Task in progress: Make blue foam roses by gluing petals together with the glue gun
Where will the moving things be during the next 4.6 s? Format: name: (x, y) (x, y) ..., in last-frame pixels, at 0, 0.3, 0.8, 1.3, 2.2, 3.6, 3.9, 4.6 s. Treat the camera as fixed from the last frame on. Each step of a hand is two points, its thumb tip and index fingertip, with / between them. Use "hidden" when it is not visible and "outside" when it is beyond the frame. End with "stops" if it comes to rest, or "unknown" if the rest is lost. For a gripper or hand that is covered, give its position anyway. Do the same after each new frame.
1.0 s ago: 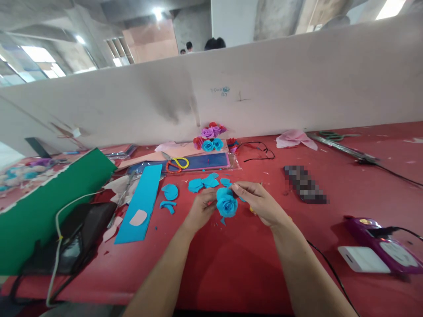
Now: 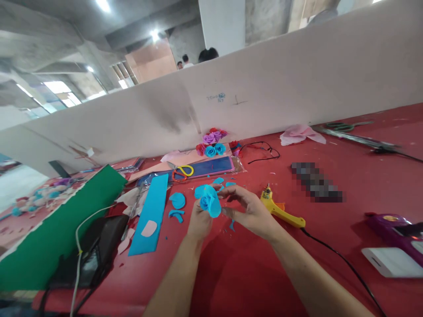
blue foam rose: (210, 202) (207, 197) (213, 195) (222, 192) (221, 194) (185, 182) (185, 180) (206, 184)
left hand: (221, 202)/(225, 202) (218, 201)/(221, 198) (219, 200)/(218, 192) (221, 205)/(219, 190) (220, 199)/(224, 196) (200, 189)/(197, 188) (197, 187)/(196, 187) (209, 193)/(213, 196)
right hand: (223, 209)/(219, 196) (218, 208)/(217, 194) (220, 202)/(224, 193) (223, 200)/(223, 194) (221, 201)/(223, 196) (217, 201)/(215, 200) (217, 206)/(220, 208) (223, 196)/(228, 202)

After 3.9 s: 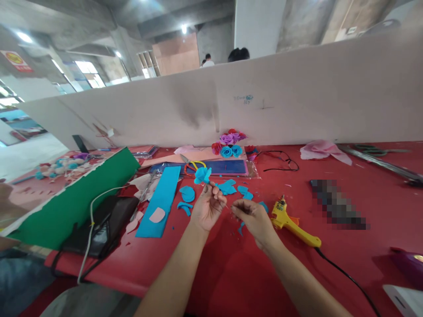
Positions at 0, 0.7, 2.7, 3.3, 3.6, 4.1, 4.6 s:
blue foam rose: (202, 175) (225, 183) hidden (188, 174) (205, 182) (213, 198) (209, 191)
blue foam petal: hidden hidden hidden (211, 188) (228, 199) (234, 201) (226, 197)
left hand: (213, 184)/(212, 184) (227, 192)/(229, 196) unknown
right hand: (231, 206)/(233, 209) (241, 198)/(243, 205) (231, 210)/(231, 215) (233, 212)/(228, 215) (238, 201)/(237, 212) (241, 199)/(241, 207) (241, 199)/(238, 205)

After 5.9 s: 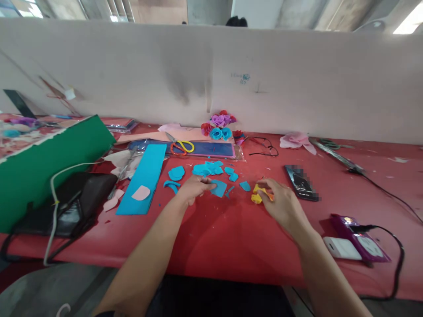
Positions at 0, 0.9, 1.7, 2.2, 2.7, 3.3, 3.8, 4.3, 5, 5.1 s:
blue foam rose: (202, 171) (214, 174) stops
yellow hot glue gun: (260, 195) (274, 194) (250, 204) (241, 207) (239, 207) (239, 207) (242, 204) (245, 203) (247, 201) (249, 200)
blue foam petal: (219, 188) (218, 201) stops
left hand: (218, 185)/(212, 185) (218, 198)/(213, 194) (215, 199)/(214, 195) stops
right hand: (260, 190)/(258, 186) (268, 204)/(267, 202) (245, 212)/(253, 227) (237, 215)/(250, 230) (235, 216)/(251, 233) (235, 216)/(253, 234) (238, 213)/(254, 231) (241, 211)/(257, 229) (243, 208)/(259, 227) (244, 207)/(259, 227)

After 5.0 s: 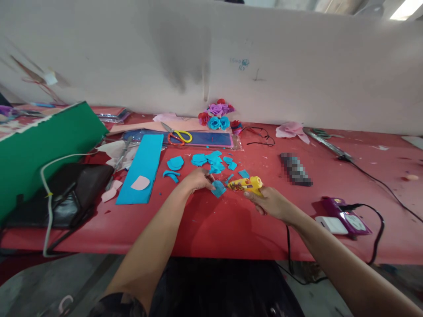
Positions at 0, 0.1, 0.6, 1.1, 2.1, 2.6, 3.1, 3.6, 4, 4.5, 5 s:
blue foam rose: (215, 163) (215, 163) (214, 160) (216, 158) (212, 150) (218, 152) stops
yellow hot glue gun: (249, 185) (251, 184) (259, 177) (276, 169) stops
blue foam petal: (219, 188) (219, 188) (219, 184) (221, 175) (229, 151) (231, 151) (231, 149) (232, 149) hidden hidden hidden
left hand: (215, 189)/(214, 183) (215, 189)/(214, 183) (217, 184)/(214, 179) (220, 177)/(217, 172) (218, 157)/(218, 161) (221, 160)/(222, 160) (220, 162)/(222, 159) (222, 161)/(223, 156) (221, 161)/(223, 156) (218, 161)/(220, 156) (220, 162)/(221, 161)
right hand: (244, 192)/(260, 210) (245, 192)/(259, 209) (254, 184)/(260, 182) (227, 173)/(221, 166) (236, 150)/(232, 151) (236, 149)/(230, 149) (235, 150)/(230, 148) (236, 150)/(231, 147) (237, 155)/(233, 148) (235, 158)/(233, 146) (230, 157)/(230, 148)

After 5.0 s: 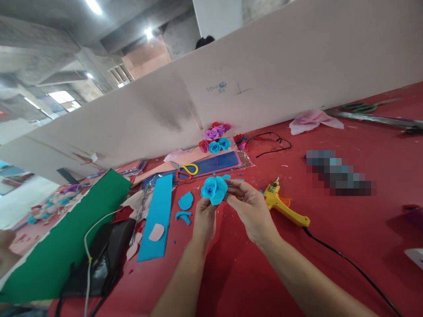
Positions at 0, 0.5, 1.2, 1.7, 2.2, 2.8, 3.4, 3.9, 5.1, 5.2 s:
blue foam rose: (214, 189) (215, 191) (215, 190) (212, 186) (209, 185) (207, 186) (220, 189) (224, 191) (215, 185) (213, 185)
left hand: (222, 197)/(223, 195) (223, 198)/(225, 195) (224, 199)/(227, 194) (225, 200)/(223, 203) (220, 196)/(218, 197) (217, 200)/(216, 198) (229, 204)/(228, 202) (231, 205)/(231, 202) (221, 197)/(220, 200) (220, 196)/(221, 199)
right hand: (226, 193)/(223, 182) (224, 195)/(222, 182) (220, 196)/(220, 183) (216, 199)/(221, 180) (220, 194)/(218, 188) (215, 200)/(217, 192) (221, 200)/(217, 198) (221, 199)/(218, 200) (219, 199)/(218, 192) (225, 193)/(222, 188)

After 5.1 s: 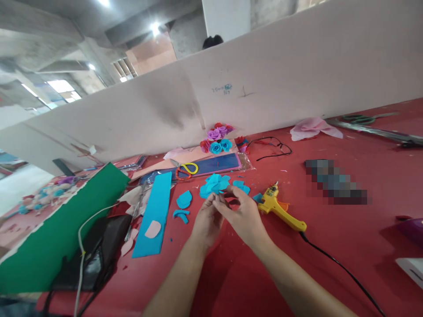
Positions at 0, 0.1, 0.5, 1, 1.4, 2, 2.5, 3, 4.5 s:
blue foam rose: (215, 185) (214, 186) (220, 194) (221, 199) (222, 199) (215, 191) (216, 185) (220, 186) (222, 187)
left hand: (221, 198)/(220, 200) (220, 196)/(221, 200) (222, 201)/(223, 198) (225, 207)/(222, 209) (224, 204)/(225, 209) (218, 197)/(222, 195) (220, 196)/(225, 201) (226, 200)/(229, 200) (228, 202)/(227, 202)
right hand: (219, 199)/(218, 192) (226, 194)/(223, 189) (233, 186)/(224, 192) (231, 188)/(224, 190) (231, 190)/(226, 188) (234, 189)/(232, 183) (222, 192)/(221, 189) (221, 194)/(219, 196) (222, 195)/(224, 202)

